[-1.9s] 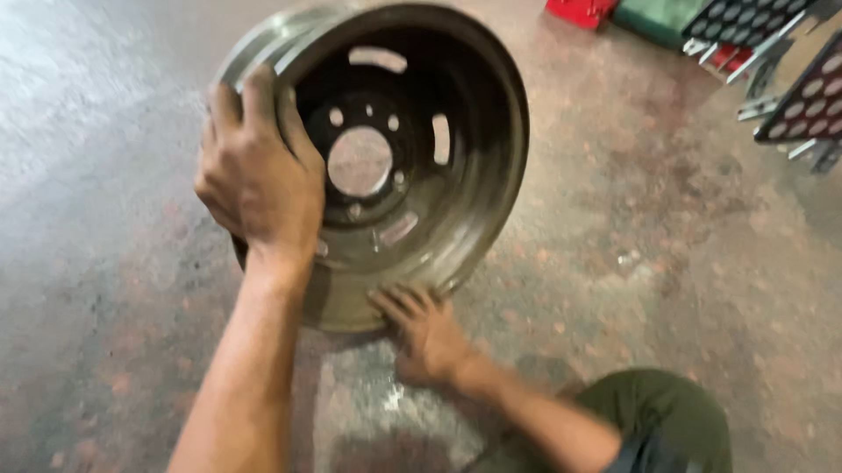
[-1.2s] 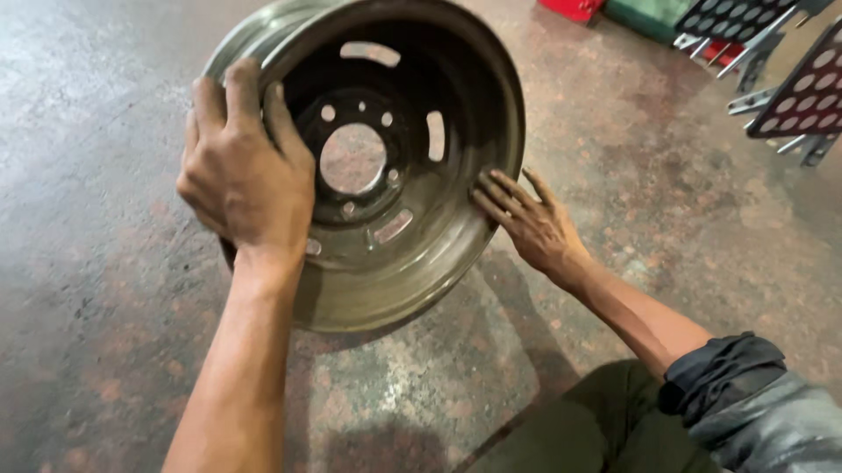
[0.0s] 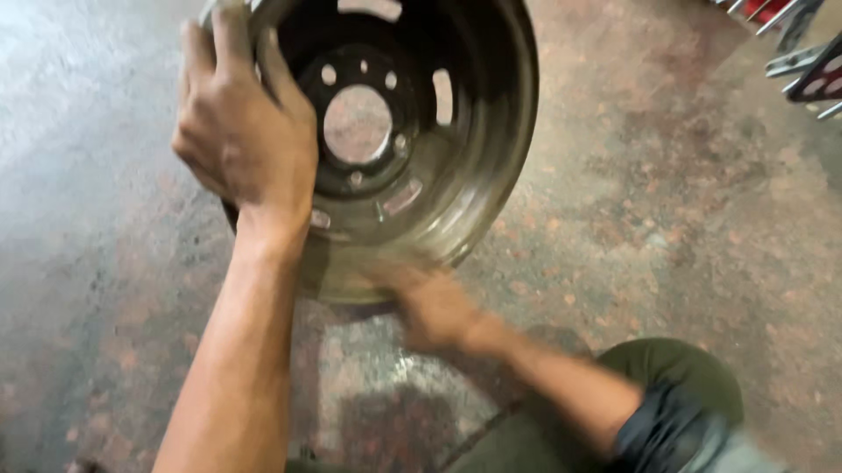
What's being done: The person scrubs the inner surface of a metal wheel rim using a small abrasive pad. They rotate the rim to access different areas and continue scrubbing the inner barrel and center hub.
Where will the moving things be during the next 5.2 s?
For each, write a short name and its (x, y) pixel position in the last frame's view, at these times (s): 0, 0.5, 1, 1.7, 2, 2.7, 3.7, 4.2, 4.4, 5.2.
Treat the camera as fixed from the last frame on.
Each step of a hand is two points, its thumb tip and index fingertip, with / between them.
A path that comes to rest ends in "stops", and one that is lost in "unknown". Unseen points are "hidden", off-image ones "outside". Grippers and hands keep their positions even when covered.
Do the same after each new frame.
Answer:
small abrasive pad: hidden hidden (346, 291) (347, 288) (348, 286) hidden hidden hidden (458, 254) (411, 268)
left hand: (263, 49)/(240, 13) (278, 56)/(261, 30) (276, 46)/(250, 9) (246, 74)/(220, 50) (258, 66)/(237, 48) (288, 52)/(265, 31) (278, 41)/(257, 14) (292, 40)/(270, 18) (290, 42)/(263, 17) (289, 38)/(265, 10)
right hand: (407, 317)/(365, 265) (432, 302)/(388, 257) (379, 354)/(354, 281) (484, 260)/(443, 214) (374, 342)/(353, 275) (524, 199)/(475, 175) (478, 257)/(434, 215) (500, 224)/(456, 210) (476, 266)/(462, 255) (421, 270)/(408, 258)

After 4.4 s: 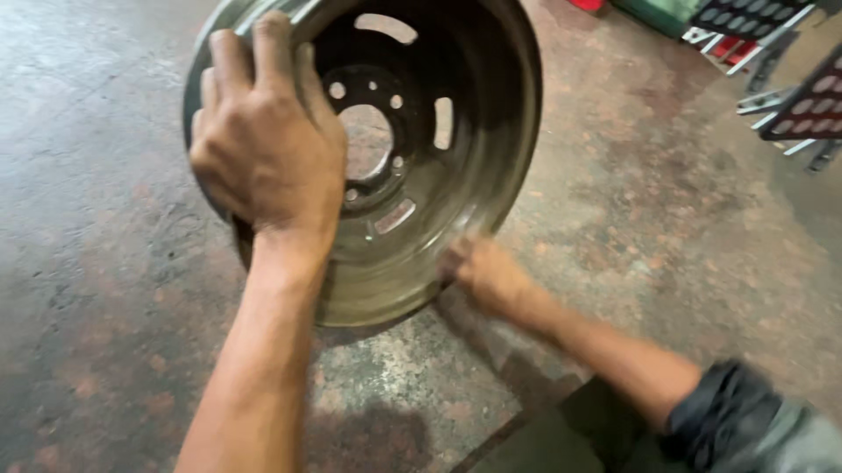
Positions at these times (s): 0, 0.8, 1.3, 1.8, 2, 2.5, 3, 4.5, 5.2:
metal wheel rim: (366, 148) (367, 143) (364, 144) (367, 151) (374, 145) (374, 149) (367, 145) (382, 141) (381, 139)
small abrasive pad: (447, 265) (402, 278) (423, 265) (402, 281) (480, 196) (501, 152) (507, 137) hidden hidden
left hand: (299, 46)/(274, 19) (300, 43)/(277, 13) (282, 46)/(246, 14) (296, 40)/(272, 17) (294, 37)/(270, 14) (301, 55)/(270, 11) (289, 50)/(261, 26) (300, 57)/(274, 29) (313, 42)/(289, 15)
right hand: (465, 278)/(452, 266) (411, 281)/(399, 268) (433, 254)/(416, 247) (414, 275)/(395, 265) (496, 223)/(481, 207) (501, 211)/(488, 201) (506, 197)/(494, 183) (502, 244)/(463, 207) (392, 333)/(373, 271)

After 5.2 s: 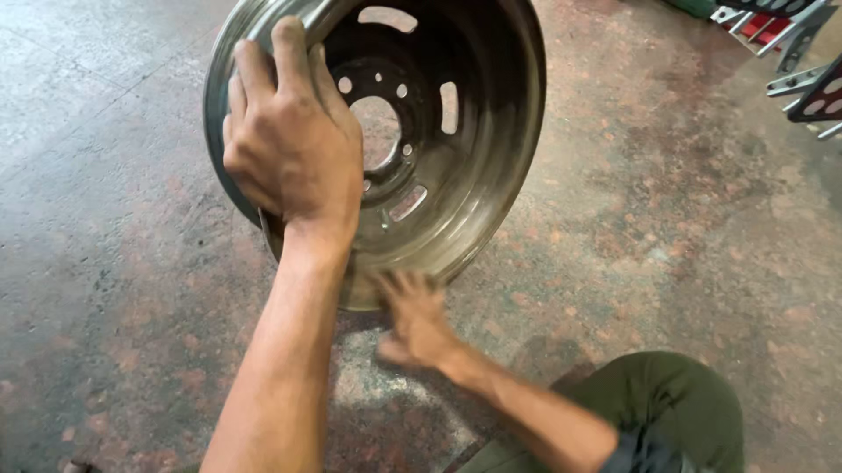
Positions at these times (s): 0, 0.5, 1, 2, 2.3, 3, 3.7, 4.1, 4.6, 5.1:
metal wheel rim: (376, 141) (390, 140) (375, 149) (377, 115) (389, 139) (390, 150) (389, 151) (389, 143) (379, 149) (352, 159)
small abrasive pad: hidden (359, 279) hidden hidden (354, 285) (346, 292) (339, 298) hidden hidden hidden
left hand: (310, 50)/(286, 25) (311, 59)/(284, 16) (309, 51)/(287, 15) (322, 103)/(316, 65) (349, 30)/(334, 16) (343, 31)/(308, 37) (355, 12)/(323, 9) (343, 19)/(306, 24) (318, 17)/(297, 1) (305, 14)/(271, 13)
right hand: (396, 330)/(377, 270) (351, 334)/(354, 272) (401, 324)/(381, 271) (441, 261)/(427, 226) (356, 324)/(346, 283) (453, 275)/(441, 231) (352, 351)/(344, 285) (470, 243)/(455, 218) (477, 252)/(434, 220) (483, 249)/(435, 220)

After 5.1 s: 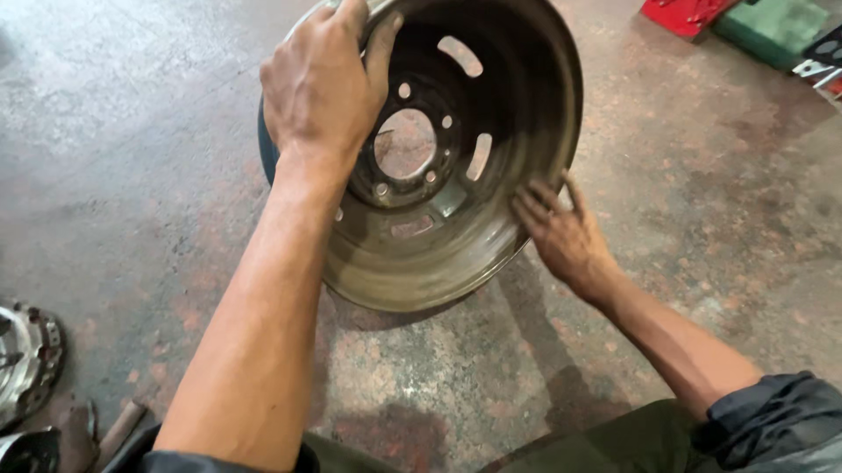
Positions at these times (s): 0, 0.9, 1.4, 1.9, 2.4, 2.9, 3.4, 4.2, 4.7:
metal wheel rim: (417, 147) (425, 145) (440, 150) (447, 138) (443, 146) (441, 151) (440, 154) (446, 148) (449, 146)
left hand: (390, 16)/(362, 15) (395, 19)/(363, 26) (397, 26)/(369, 28) (408, 30)/(378, 31) (417, 32)/(386, 33) (414, 25)/(384, 30) (407, 32)/(379, 38) (436, 33)/(409, 35) (450, 28)/(422, 22)
right hand: (532, 249)/(488, 216) (473, 312)/(442, 255) (490, 305)/(456, 254) (461, 313)/(439, 254) (461, 309)/(451, 260) (478, 315)/(448, 254) (513, 298)/(473, 240) (422, 334)/(410, 274) (443, 321)/(434, 262)

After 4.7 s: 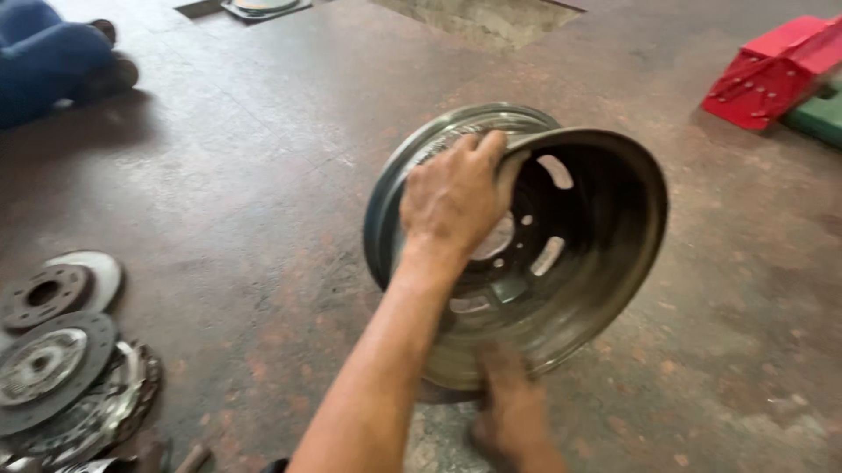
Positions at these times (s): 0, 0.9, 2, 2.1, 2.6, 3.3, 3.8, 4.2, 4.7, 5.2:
left hand: (520, 156)/(496, 148) (484, 142)/(458, 145) (497, 143)/(468, 147) (498, 144)/(472, 147) (501, 149)/(476, 151) (497, 133)/(471, 134) (503, 135)/(479, 132) (508, 146)/(481, 150) (500, 137)/(484, 130) (509, 140)/(486, 136)
right hand: (494, 407)/(489, 344) (534, 401)/(518, 337) (482, 427)/(477, 346) (488, 437)/(472, 349) (484, 421)/(477, 349) (608, 344)/(557, 296) (584, 350)/(552, 303) (488, 420)/(477, 351) (484, 407)/(473, 339) (483, 406)/(477, 340)

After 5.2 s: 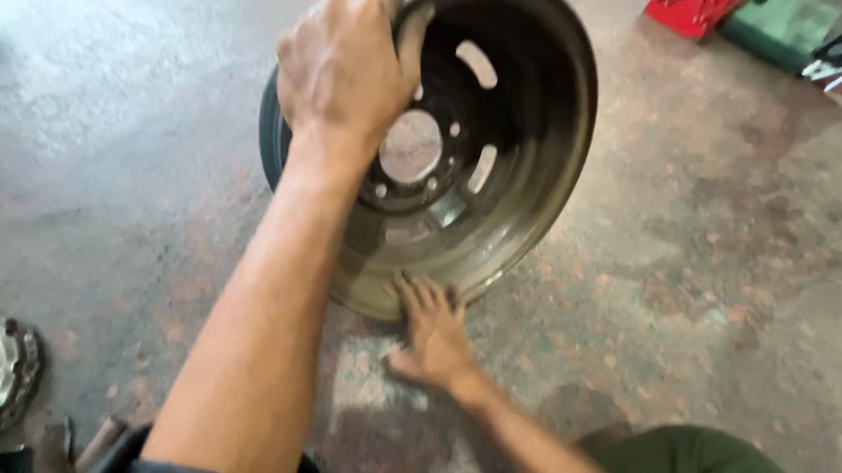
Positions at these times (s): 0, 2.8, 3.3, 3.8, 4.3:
metal wheel rim: (424, 150) (439, 140) (443, 137) (449, 149) (449, 140)
left hand: (420, 2)/(392, 0) (384, 91)/(343, 42) (350, 171)/(344, 166) (427, 56)/(410, 23) (429, 25)/outside
right hand: (412, 332)/(402, 266) (505, 274)/(462, 243) (516, 270)/(497, 236) (412, 320)/(409, 275) (555, 255)/(523, 211)

